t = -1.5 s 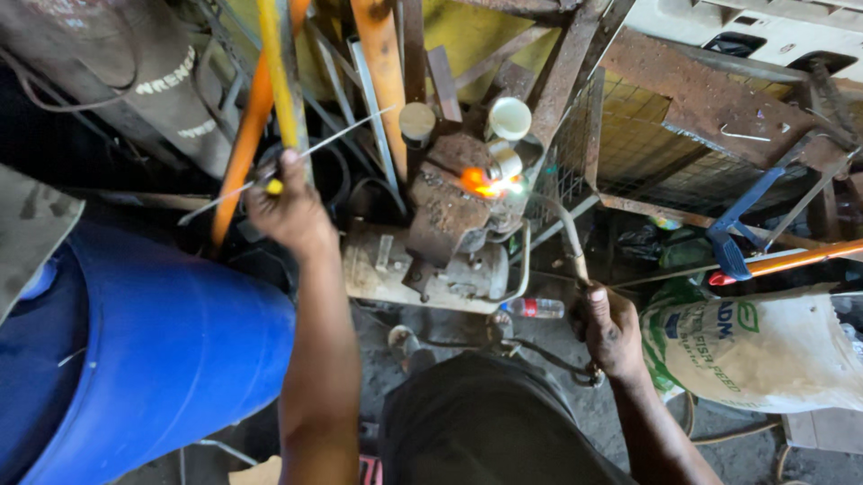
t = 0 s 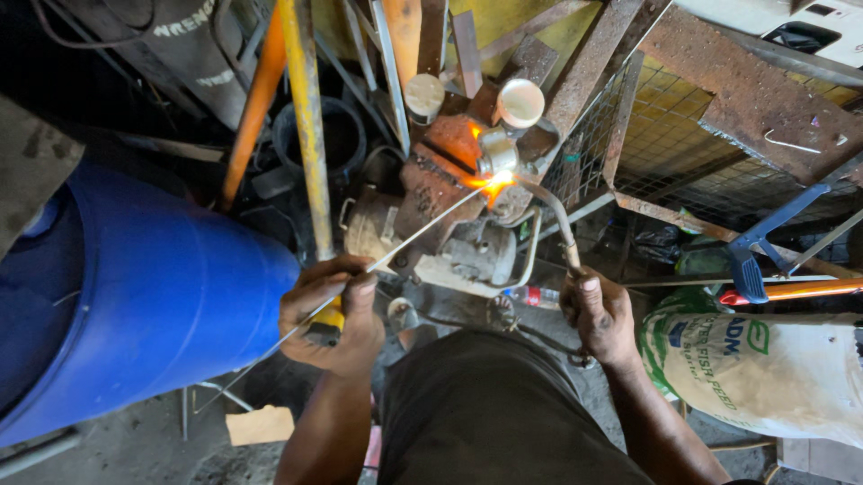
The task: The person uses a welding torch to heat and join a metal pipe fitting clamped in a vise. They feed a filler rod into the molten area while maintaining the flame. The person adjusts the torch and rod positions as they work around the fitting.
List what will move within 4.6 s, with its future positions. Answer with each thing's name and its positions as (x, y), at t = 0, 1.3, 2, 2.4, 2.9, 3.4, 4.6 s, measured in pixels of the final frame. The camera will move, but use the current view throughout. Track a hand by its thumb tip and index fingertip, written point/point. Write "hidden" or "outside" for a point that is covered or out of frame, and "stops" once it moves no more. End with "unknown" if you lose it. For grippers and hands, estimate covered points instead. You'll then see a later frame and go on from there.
gas welding torch: (572, 256) (572, 261) (572, 261) (574, 261) (574, 260) (572, 261) (559, 270)
thin metal filler rod: (340, 296) (342, 310) (345, 311) (352, 305) (341, 317) (344, 313) (328, 297)
small yellow and black tool: (325, 322) (331, 337) (339, 333) (348, 326) (331, 344) (334, 341) (310, 327)
left hand: (367, 274)/(333, 279) (375, 287)/(341, 296) (385, 284)/(346, 296) (392, 278)/(352, 287) (375, 293)/(340, 308) (377, 290)/(342, 297) (356, 282)/(319, 286)
right hand: (590, 276)/(565, 290) (590, 283)/(566, 298) (589, 284)/(564, 293) (593, 282)/(570, 300) (595, 283)/(569, 299) (591, 283)/(565, 293) (566, 295)/(551, 285)

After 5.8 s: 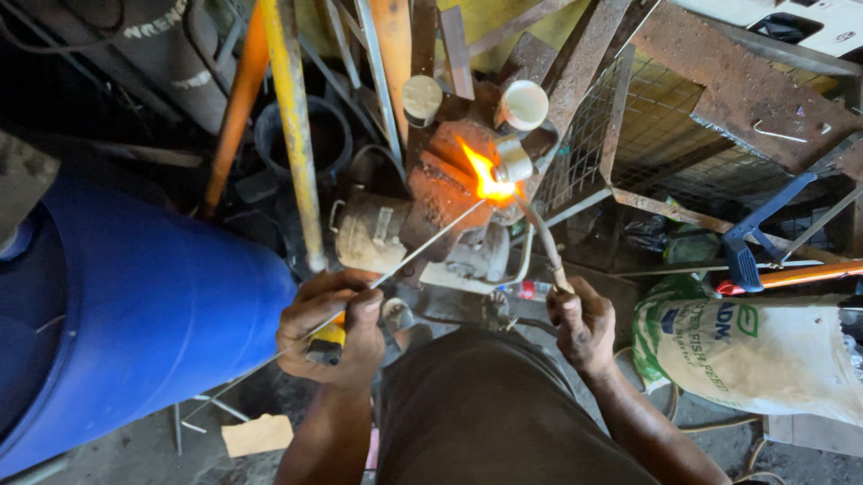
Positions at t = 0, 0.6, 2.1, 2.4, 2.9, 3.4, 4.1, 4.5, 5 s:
gas welding torch: (558, 273) (563, 277) (561, 279) (560, 279) (555, 282) (514, 288) (615, 351) (644, 374) (503, 378)
thin metal filler rod: (337, 314) (348, 307) (345, 308) (344, 309) (338, 310) (154, 214) (287, 93) (285, 102) (248, 88)
small yellow and black tool: (325, 342) (346, 328) (340, 331) (341, 331) (329, 337) (161, 222) (280, 97) (273, 109) (202, 92)
left hand: (373, 291)/(336, 299) (392, 281)/(353, 289) (387, 281)/(351, 289) (389, 281)/(353, 289) (374, 285)/(337, 294) (184, 174)/(171, 196) (312, 53)/(303, 64) (307, 67)/(295, 83) (238, 77)/(239, 88)
right hand: (568, 296)/(553, 302) (571, 302)/(556, 306) (568, 304)/(553, 307) (569, 304)/(553, 308) (565, 307)/(548, 309) (524, 305)/(517, 301) (613, 374)/(581, 354) (650, 397)/(603, 374) (490, 410)/(481, 394)

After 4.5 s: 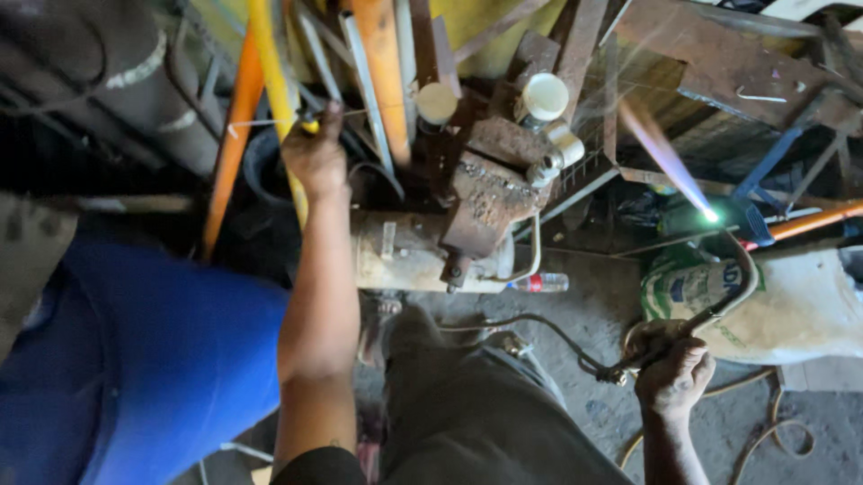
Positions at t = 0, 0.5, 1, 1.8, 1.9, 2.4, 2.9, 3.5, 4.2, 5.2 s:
gas welding torch: (699, 321) (567, 348) (529, 351) (510, 349) (509, 351) (495, 356) (497, 354) (494, 354) (491, 352) (496, 357)
thin metal filler rod: (320, 117) (292, 107) (286, 105) (330, 110) (334, 109) (346, 102) (360, 104) (353, 95) (355, 100) (361, 103)
small yellow and black tool: (309, 125) (250, 116) (248, 106) (299, 111) (302, 110) (320, 103) (342, 111) (322, 95) (320, 97) (340, 108)
left hand: (339, 81)/(326, 98) (284, 97)/(282, 108) (300, 103)/(298, 108) (351, 112)/(344, 112) (353, 110)/(347, 110) (371, 111)/(364, 109) (396, 120)/(385, 116) (375, 103)/(366, 101) (376, 106)/(365, 104) (396, 118)/(382, 109)
right hand: (711, 339)/(656, 330) (565, 378)/(545, 369) (523, 372)/(513, 368) (501, 369)/(494, 370) (500, 368)/(492, 371) (487, 372)/(480, 375) (487, 373)/(480, 373) (486, 371)/(478, 373) (481, 369)/(476, 373) (485, 375)/(479, 378)

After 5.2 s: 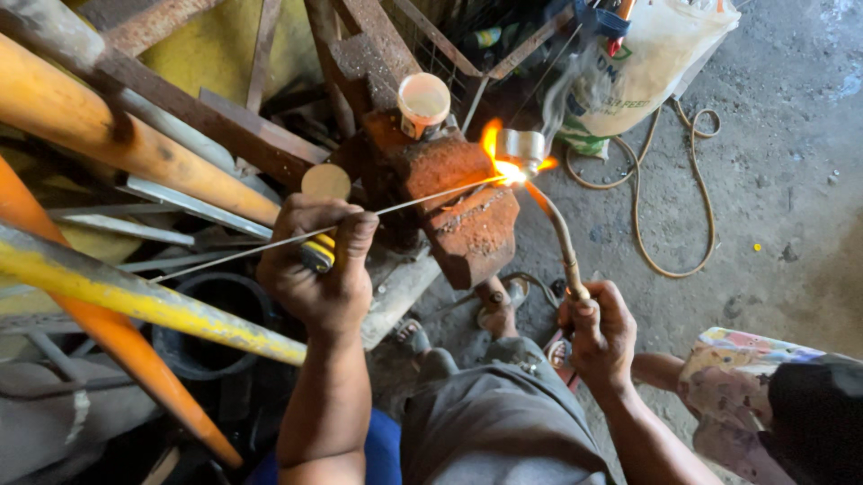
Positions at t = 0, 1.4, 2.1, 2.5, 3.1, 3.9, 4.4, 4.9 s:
thin metal filler rod: (328, 229) (306, 235) (310, 249) (305, 264) (320, 260) (316, 261) (330, 257) (319, 264)
small yellow and black tool: (317, 252) (286, 261) (294, 277) (298, 288) (307, 285) (309, 284) (327, 278) (311, 290)
left hand: (369, 210)/(348, 214) (339, 212)/(319, 218) (348, 227)/(327, 233) (352, 236)/(331, 242) (353, 234)/(339, 244) (358, 236)/(340, 244) (377, 233)/(358, 238) (354, 237)/(342, 246)

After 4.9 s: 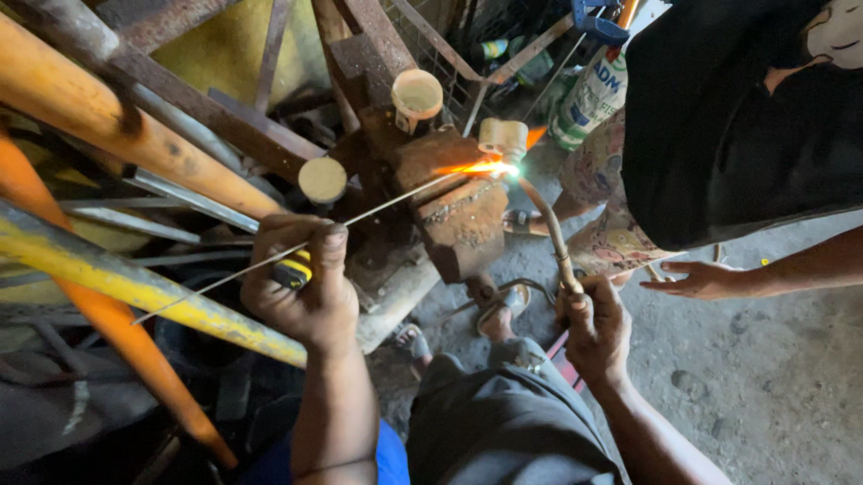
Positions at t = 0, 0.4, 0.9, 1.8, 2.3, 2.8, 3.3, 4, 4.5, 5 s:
gas welding torch: (568, 272) (566, 271) (567, 270) (583, 188) (570, 132) (516, 104) (483, 94) (477, 102) (478, 100) (474, 89)
thin metal filler rod: (302, 245) (306, 248) (315, 246) (402, 346) (511, 331) (559, 265) (604, 219) (619, 194) (615, 195) (577, 198)
small yellow and black tool: (293, 271) (298, 272) (302, 272) (400, 394) (529, 371) (615, 314) (654, 236) (661, 203) (647, 198) (649, 217)
left hand: (337, 220)/(326, 230) (342, 223)/(330, 232) (349, 224)/(337, 232) (410, 334)/(394, 340) (518, 306)/(493, 322) (566, 277)/(564, 297) (606, 219)/(602, 236) (613, 182)/(610, 209) (597, 171)/(597, 202) (610, 204)/(606, 212)
right hand: (576, 292)/(570, 296) (576, 288)/(568, 293) (574, 286)/(567, 289) (607, 193)/(583, 203) (603, 130)/(571, 151) (549, 94)/(518, 120) (502, 78)/(486, 104) (498, 85)/(488, 109) (488, 84)/(487, 105) (492, 70)/(470, 91)

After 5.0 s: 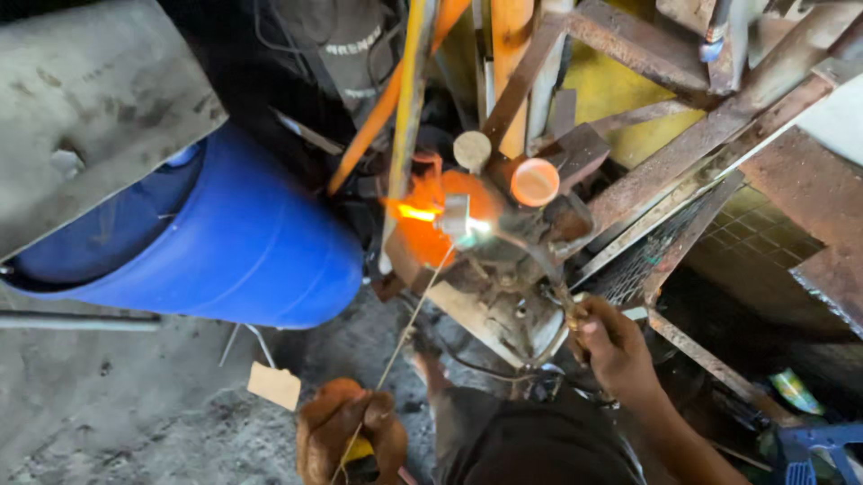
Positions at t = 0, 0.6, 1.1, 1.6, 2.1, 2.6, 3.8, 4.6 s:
thin metal filler rod: (386, 372) (386, 390) (386, 402) (395, 383) (389, 394) (392, 385) (403, 388) (405, 385)
small yellow and black tool: (359, 457) (372, 449) (377, 452) (382, 442) (375, 457) (374, 458) (396, 444) (397, 444)
left hand: (380, 412)/(368, 403) (386, 383)/(372, 392) (399, 385)/(378, 391) (411, 379)/(383, 387) (396, 388)/(376, 398) (404, 395)/(375, 397) (421, 381)/(393, 381) (421, 380)/(394, 381)
right hand: (587, 315)/(570, 303) (599, 318)/(593, 335) (596, 321)/(590, 338) (605, 321)/(596, 337) (600, 327)/(593, 342) (602, 328)/(592, 340) stops

